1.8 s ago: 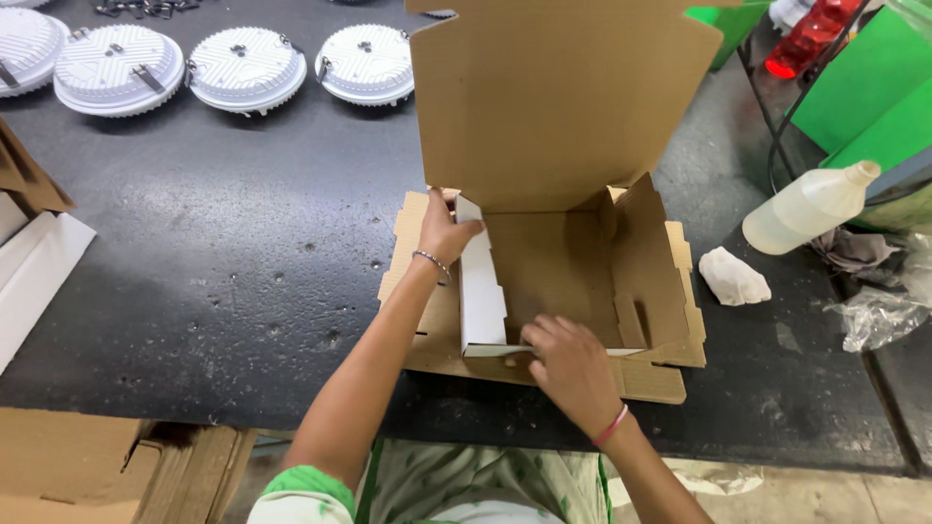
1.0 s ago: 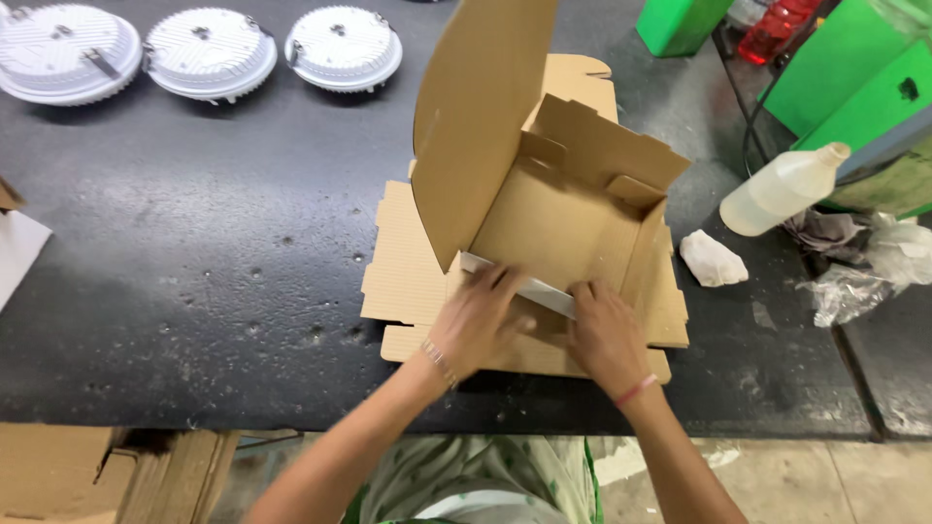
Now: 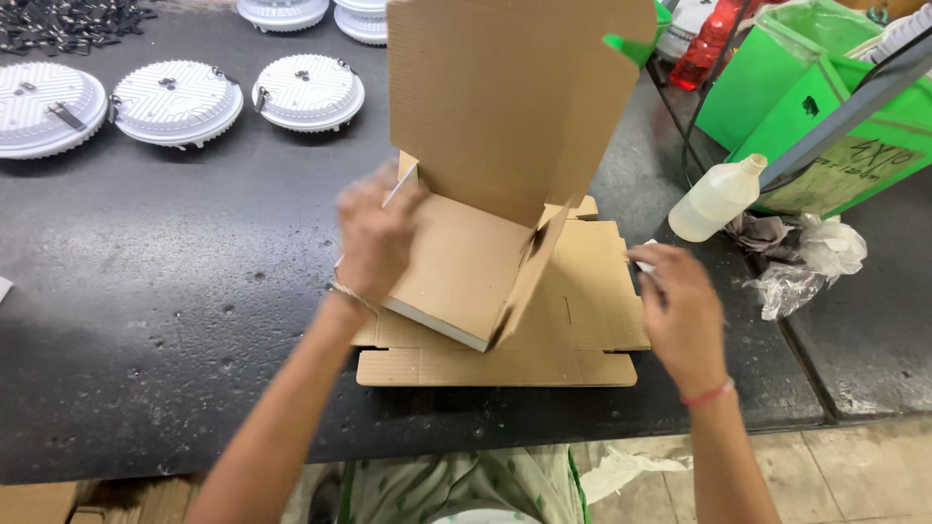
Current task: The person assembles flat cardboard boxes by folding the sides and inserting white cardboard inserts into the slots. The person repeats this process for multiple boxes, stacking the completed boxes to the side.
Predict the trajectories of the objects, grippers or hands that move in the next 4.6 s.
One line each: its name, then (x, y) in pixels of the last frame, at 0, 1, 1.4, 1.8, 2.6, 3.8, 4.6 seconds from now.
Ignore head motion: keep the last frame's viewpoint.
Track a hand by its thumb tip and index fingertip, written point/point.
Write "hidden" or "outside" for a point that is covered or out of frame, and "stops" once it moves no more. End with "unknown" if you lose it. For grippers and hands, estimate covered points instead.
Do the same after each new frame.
brown and white cardboard box: (466, 240) (497, 243) (496, 242) (488, 239) (490, 244) outside hidden
left hand: (415, 222)/(419, 196) (520, 347)/(481, 342) (499, 338)/(478, 347) (477, 302)/(468, 279) (498, 328)/(493, 316) outside (337, 301)/(314, 277)
right hand: (640, 275)/(630, 252) (583, 317)/(560, 287) (576, 307)/(549, 300) (553, 288)/(525, 263) (531, 315)/(528, 298) (503, 370)/(497, 349) (624, 376)/(639, 380)

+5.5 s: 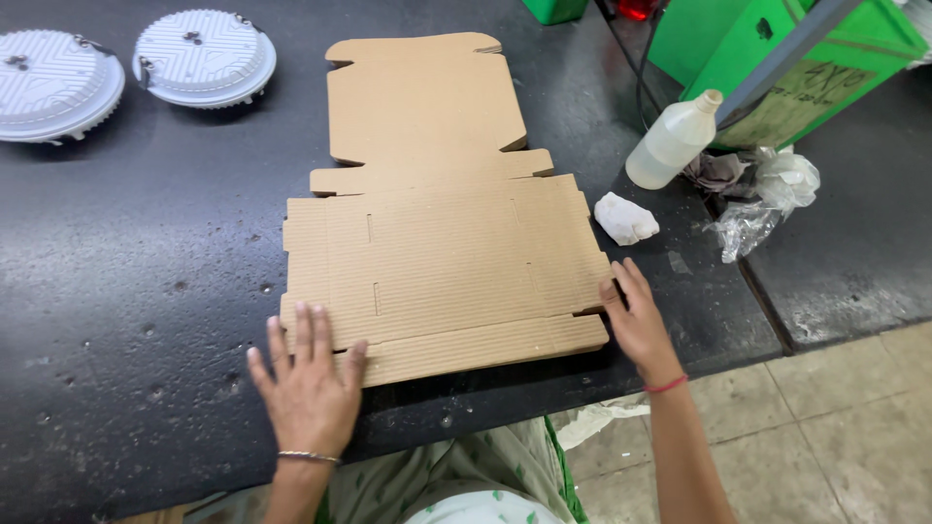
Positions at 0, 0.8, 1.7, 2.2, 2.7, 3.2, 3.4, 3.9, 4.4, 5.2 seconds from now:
brown and white cardboard box: (441, 233) (446, 221) (446, 226) (450, 232) (448, 237) (448, 237) (445, 238) (438, 242) (440, 239) (451, 211)
left hand: (363, 345)/(317, 306) (358, 337)/(303, 298) (471, 331)/(433, 281) (368, 203)/(350, 204) (380, 209)/(376, 174) (419, 191)/(414, 187) (375, 156)/(383, 179) (234, 292)/(262, 290) (410, 383)/(408, 328) (319, 141)/(350, 148)
right hand: (603, 282)/(615, 264) (608, 268)/(603, 249) (503, 302)/(514, 256) (544, 199)/(525, 197) (503, 189)/(509, 169) (466, 195)/(465, 184) (496, 151)/(487, 171) (673, 243)/(626, 254) (487, 404)/(491, 370) (512, 318)/(489, 307)

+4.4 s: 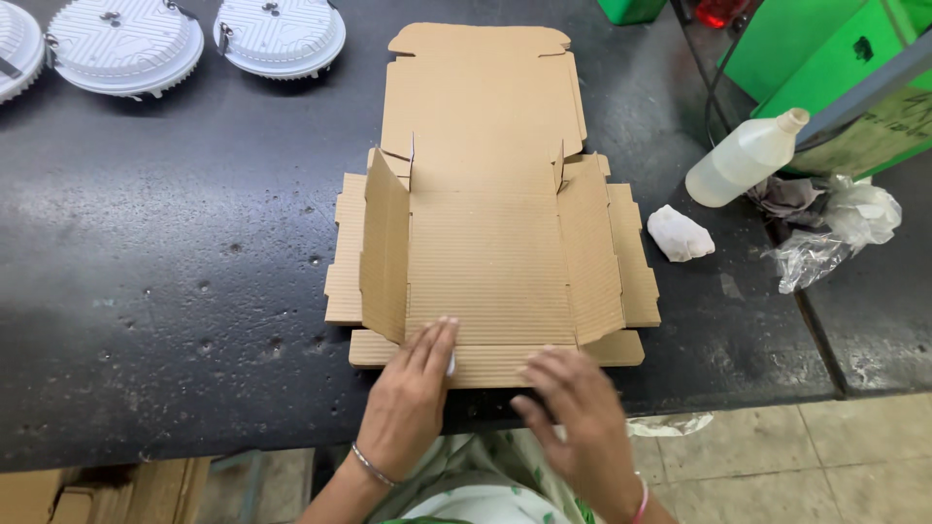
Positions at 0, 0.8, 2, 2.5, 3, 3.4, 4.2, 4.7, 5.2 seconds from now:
brown and white cardboard box: (488, 233) (497, 206) (504, 228) (503, 229) (515, 200) (523, 209) (477, 220) (513, 209) (516, 205)
left hand: (441, 371)/(446, 317) (379, 121)/(405, 132) (421, 190)/(398, 167) (423, 195)/(399, 175) (461, 304)/(454, 291) (485, 273)/(485, 261) (444, 212)/(444, 212) (454, 296)/(460, 300) (518, 320)/(489, 284)
right hand: (515, 404)/(524, 370) (547, 321)/(525, 307) (486, 335)/(461, 321) (471, 340)/(490, 305) (538, 296)/(531, 273) (518, 294)/(527, 278) (629, 264)/(608, 232) (592, 307)/(581, 276) (603, 288)/(578, 259)

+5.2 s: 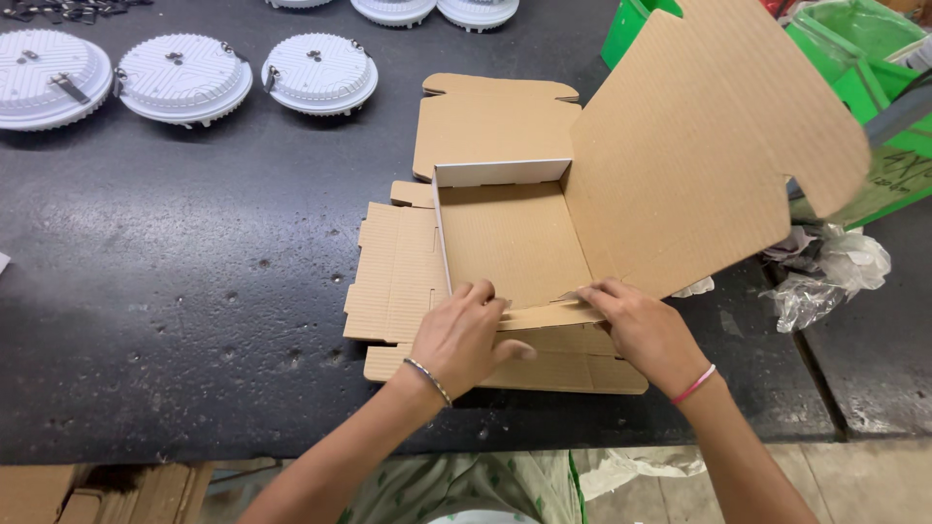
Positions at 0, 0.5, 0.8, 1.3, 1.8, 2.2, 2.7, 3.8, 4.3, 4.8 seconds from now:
brown and white cardboard box: (527, 237) (527, 237) (531, 236) (528, 239) (527, 236) (521, 227) (524, 232) outside outside hidden
left hand: (526, 345)/(499, 309) (515, 323)/(499, 319) (513, 348)/(500, 334) (509, 334)/(499, 326) (507, 311)/(496, 309) (496, 289)/(493, 244) (524, 308)/(512, 300) outside (84, 230)/(36, 207) (376, 329)/(335, 298)
right hand: (608, 319)/(584, 291) (599, 320)/(571, 298) (609, 337)/(571, 300) (628, 327)/(568, 302) (608, 297)/(575, 293) (575, 263)/(542, 247) (548, 310)/(550, 284) (478, 349)/(474, 332) (589, 339)/(594, 324) (632, 345)/(664, 326)

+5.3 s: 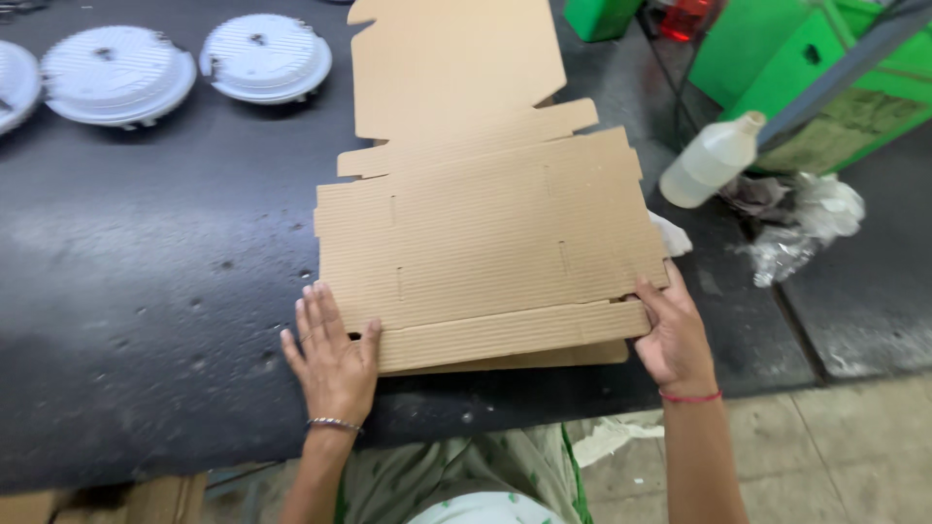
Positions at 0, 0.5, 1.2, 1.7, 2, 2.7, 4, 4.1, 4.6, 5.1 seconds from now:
brown and white cardboard box: (473, 204) (472, 240) (453, 238) (465, 245) (473, 240) (471, 248) (464, 233) (464, 233) (464, 214) (469, 238)
left hand: (374, 321)/(315, 285) (366, 344)/(374, 321) (484, 336)/(453, 289) (385, 195)/(380, 210) (408, 222)/(403, 187) (418, 175)/(416, 178) (423, 364)/(422, 314) (409, 349)/(395, 308) (363, 135)/(386, 144) (365, 162)/(396, 180)
right hand: (648, 279)/(646, 242) (638, 303)/(635, 282) (487, 338)/(494, 297) (538, 194)/(533, 197) (530, 209)/(550, 179) (518, 163)/(511, 187) (502, 376)/(486, 344) (514, 349)/(496, 332) (523, 321)/(507, 311) (520, 325)/(505, 314)

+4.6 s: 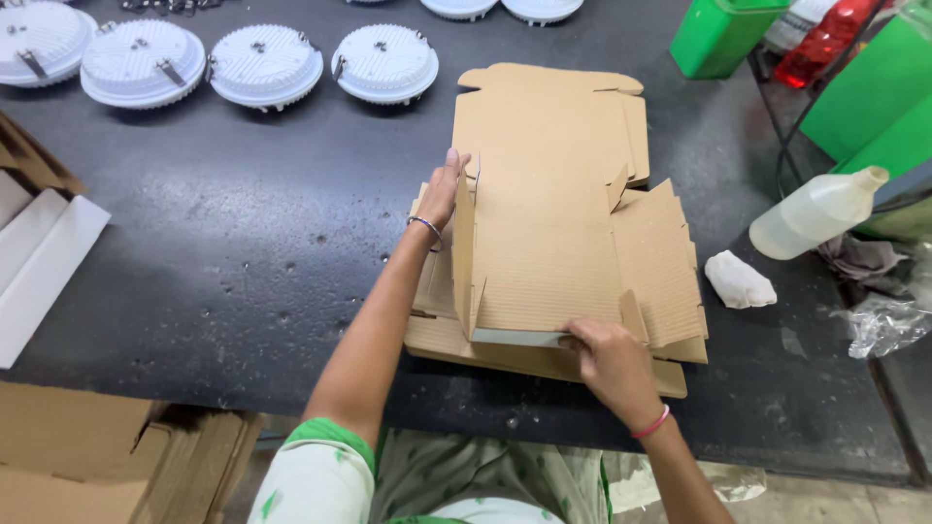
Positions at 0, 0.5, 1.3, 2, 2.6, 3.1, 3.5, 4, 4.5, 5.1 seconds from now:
brown and white cardboard box: (543, 226) (542, 251) (555, 261) (557, 245) (574, 240) (577, 243) (546, 265) (559, 232) stops
left hand: (457, 140)/(474, 153) (453, 166)/(477, 187) (494, 226)/(456, 193) (484, 226)/(442, 198) (538, 300)/(541, 287) (511, 290)/(527, 286) (508, 259)/(502, 224) (476, 288)/(499, 262) (536, 338)/(521, 320) (533, 310)/(518, 305)
right hand: (579, 344)/(565, 330) (576, 347)/(562, 332) (531, 352)/(513, 327) (513, 327)/(512, 300) (563, 324)/(579, 306) (569, 331)/(580, 312) (705, 310)/(684, 277) (661, 345)/(640, 300) (646, 322)/(608, 297) (648, 298)/(613, 293)

